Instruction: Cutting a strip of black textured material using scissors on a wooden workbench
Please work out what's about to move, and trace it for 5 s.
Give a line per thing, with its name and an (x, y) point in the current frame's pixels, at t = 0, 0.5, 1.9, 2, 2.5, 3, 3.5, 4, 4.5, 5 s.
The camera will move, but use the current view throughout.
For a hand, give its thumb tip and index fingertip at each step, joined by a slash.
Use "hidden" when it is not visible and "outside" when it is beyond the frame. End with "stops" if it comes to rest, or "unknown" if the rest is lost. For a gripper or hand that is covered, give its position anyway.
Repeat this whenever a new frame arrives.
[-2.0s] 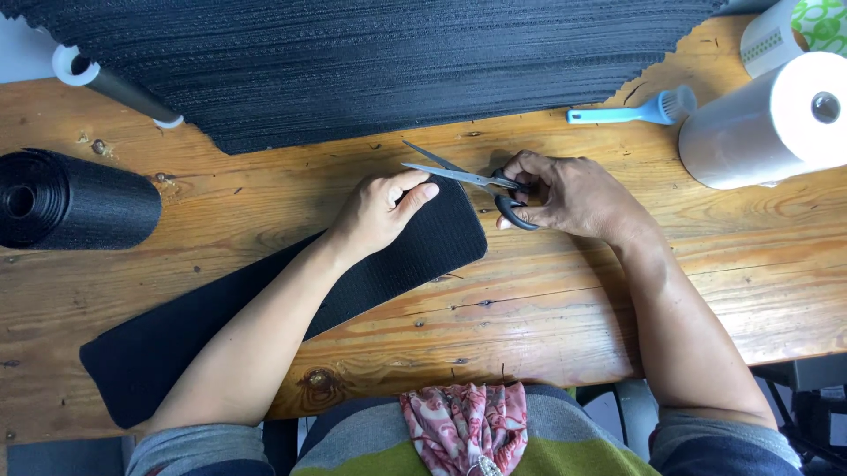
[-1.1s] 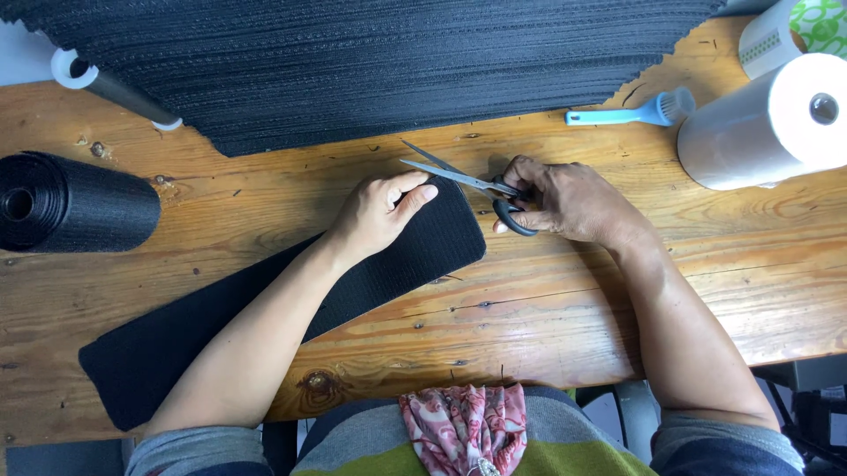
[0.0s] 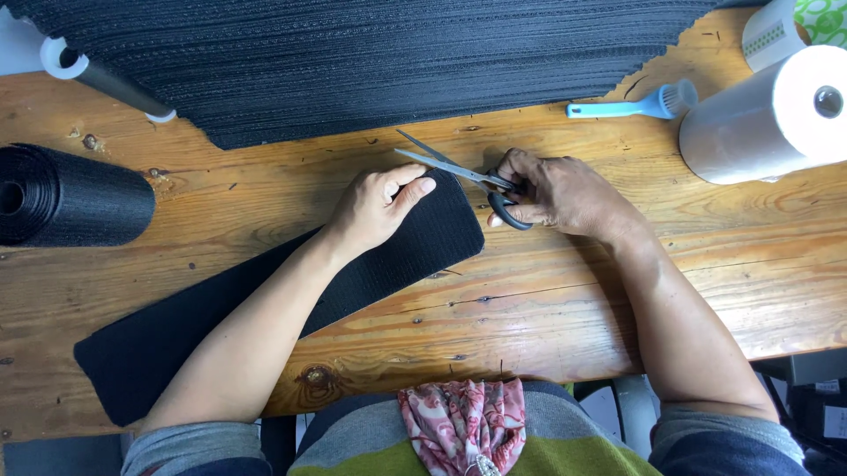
black-handled scissors: (478, 178) (500, 176) (483, 180) (482, 180) (482, 180) (479, 180) (505, 167) (496, 180) (490, 181) (487, 180)
right hand: (496, 221)/(503, 189) (523, 213)/(521, 183) (500, 221)/(509, 191) (500, 222)/(513, 192) (501, 219)/(510, 191) (499, 220)/(510, 190) (524, 203)/(524, 183) (516, 215)/(513, 180) (507, 216)/(508, 184) (507, 218)/(510, 188)

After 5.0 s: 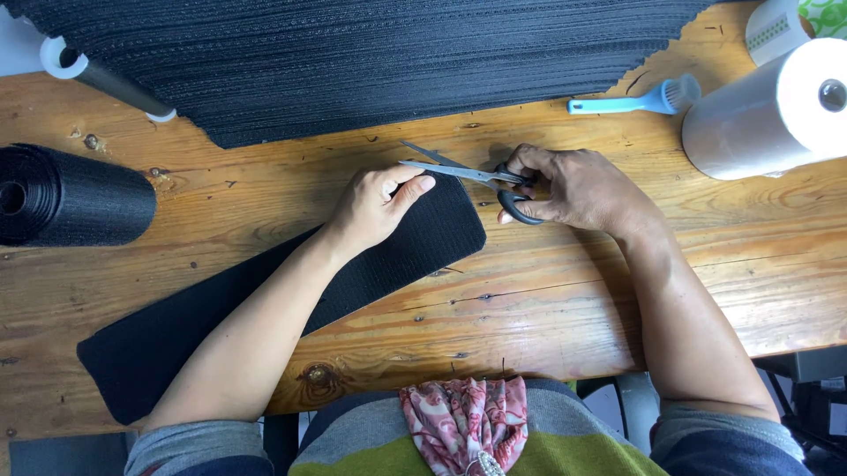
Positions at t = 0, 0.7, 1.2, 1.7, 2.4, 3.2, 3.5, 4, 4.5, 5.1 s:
black-handled scissors: (487, 177) (485, 177) (483, 177) (484, 177) (478, 176) (478, 177) (486, 172) (513, 172) (505, 183) (494, 181)
right hand: (508, 214)/(510, 185) (506, 215)/(509, 180) (498, 220)/(509, 188) (502, 214)/(510, 184) (502, 220)/(508, 185) (500, 218)/(507, 184) (511, 201)/(511, 184) (535, 209)/(535, 183) (524, 220)/(526, 192) (517, 215)/(511, 183)

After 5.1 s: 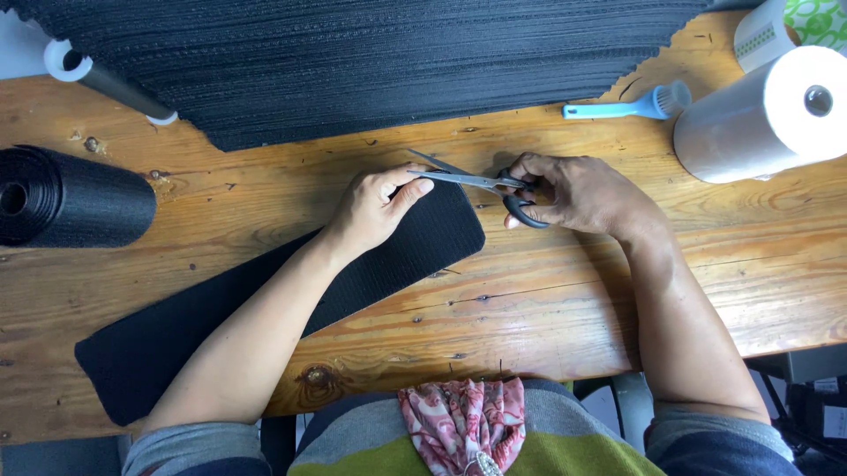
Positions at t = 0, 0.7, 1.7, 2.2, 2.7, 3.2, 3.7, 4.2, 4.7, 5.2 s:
right hand: (514, 217)/(508, 185) (510, 215)/(506, 185) (502, 215)/(498, 180) (501, 220)/(498, 182) (504, 216)/(506, 183) (498, 218)/(509, 187) (497, 216)/(510, 185) (500, 212)/(507, 181) (526, 206)/(524, 181) (518, 216)/(516, 188)

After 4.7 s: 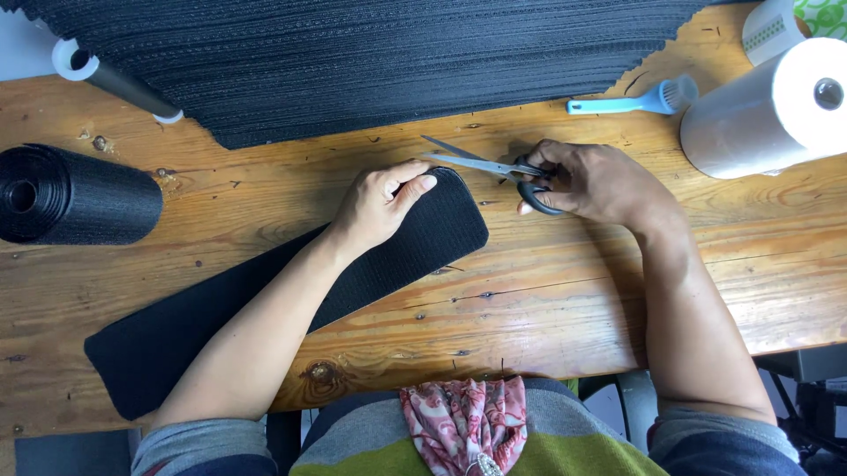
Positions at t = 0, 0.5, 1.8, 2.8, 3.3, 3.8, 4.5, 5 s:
black-handled scissors: (506, 169) (499, 180) (492, 178) (490, 180) (487, 179) stops
right hand: (529, 202)/(528, 176) (522, 212)/(519, 184) (516, 212)/(514, 184) (510, 215)/(511, 186) (510, 215)/(510, 183) (509, 213)/(516, 179) stops

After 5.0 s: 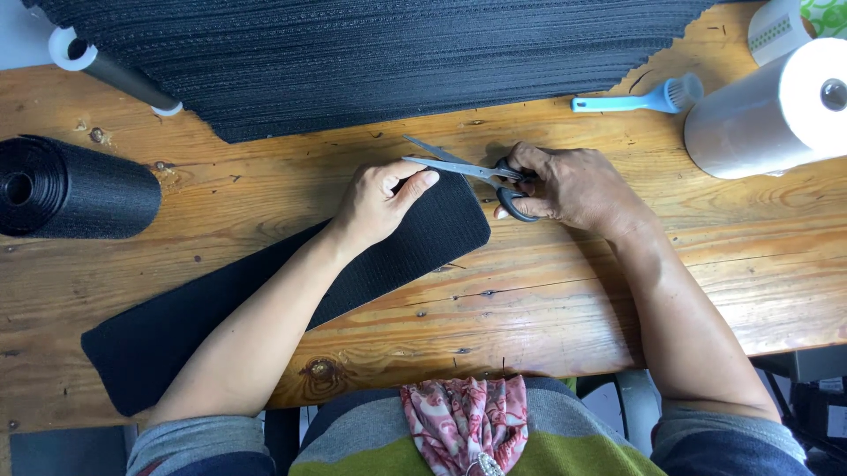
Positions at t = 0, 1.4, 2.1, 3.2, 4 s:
black-handled scissors: (486, 173) (483, 174) (480, 173) (525, 156) (560, 149)
right hand: (508, 209)/(517, 176) (507, 209)/(513, 172) (508, 211)/(513, 172) (548, 184)/(556, 157) (488, 167)/(483, 154)

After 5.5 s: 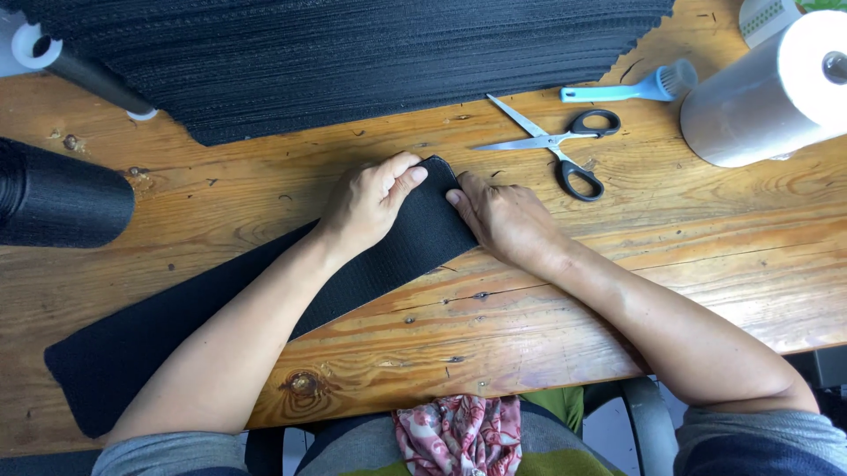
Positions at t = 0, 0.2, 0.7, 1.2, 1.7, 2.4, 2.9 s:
black textured strip: (271, 296) (271, 297) (269, 296) (266, 298) (252, 303) (258, 292) (258, 296)
left hand: (421, 172)/(423, 170) (420, 171)/(424, 169) (421, 172)/(423, 174) (422, 179)/(420, 174) (415, 183)/(421, 181) (408, 185)/(413, 174) (411, 189)/(422, 180)
right hand: (455, 196)/(463, 199) (455, 196)/(462, 196) (456, 195)/(466, 199) (455, 200)/(466, 203) (441, 215)/(454, 220) (444, 236)/(462, 245) (456, 246)/(454, 247)

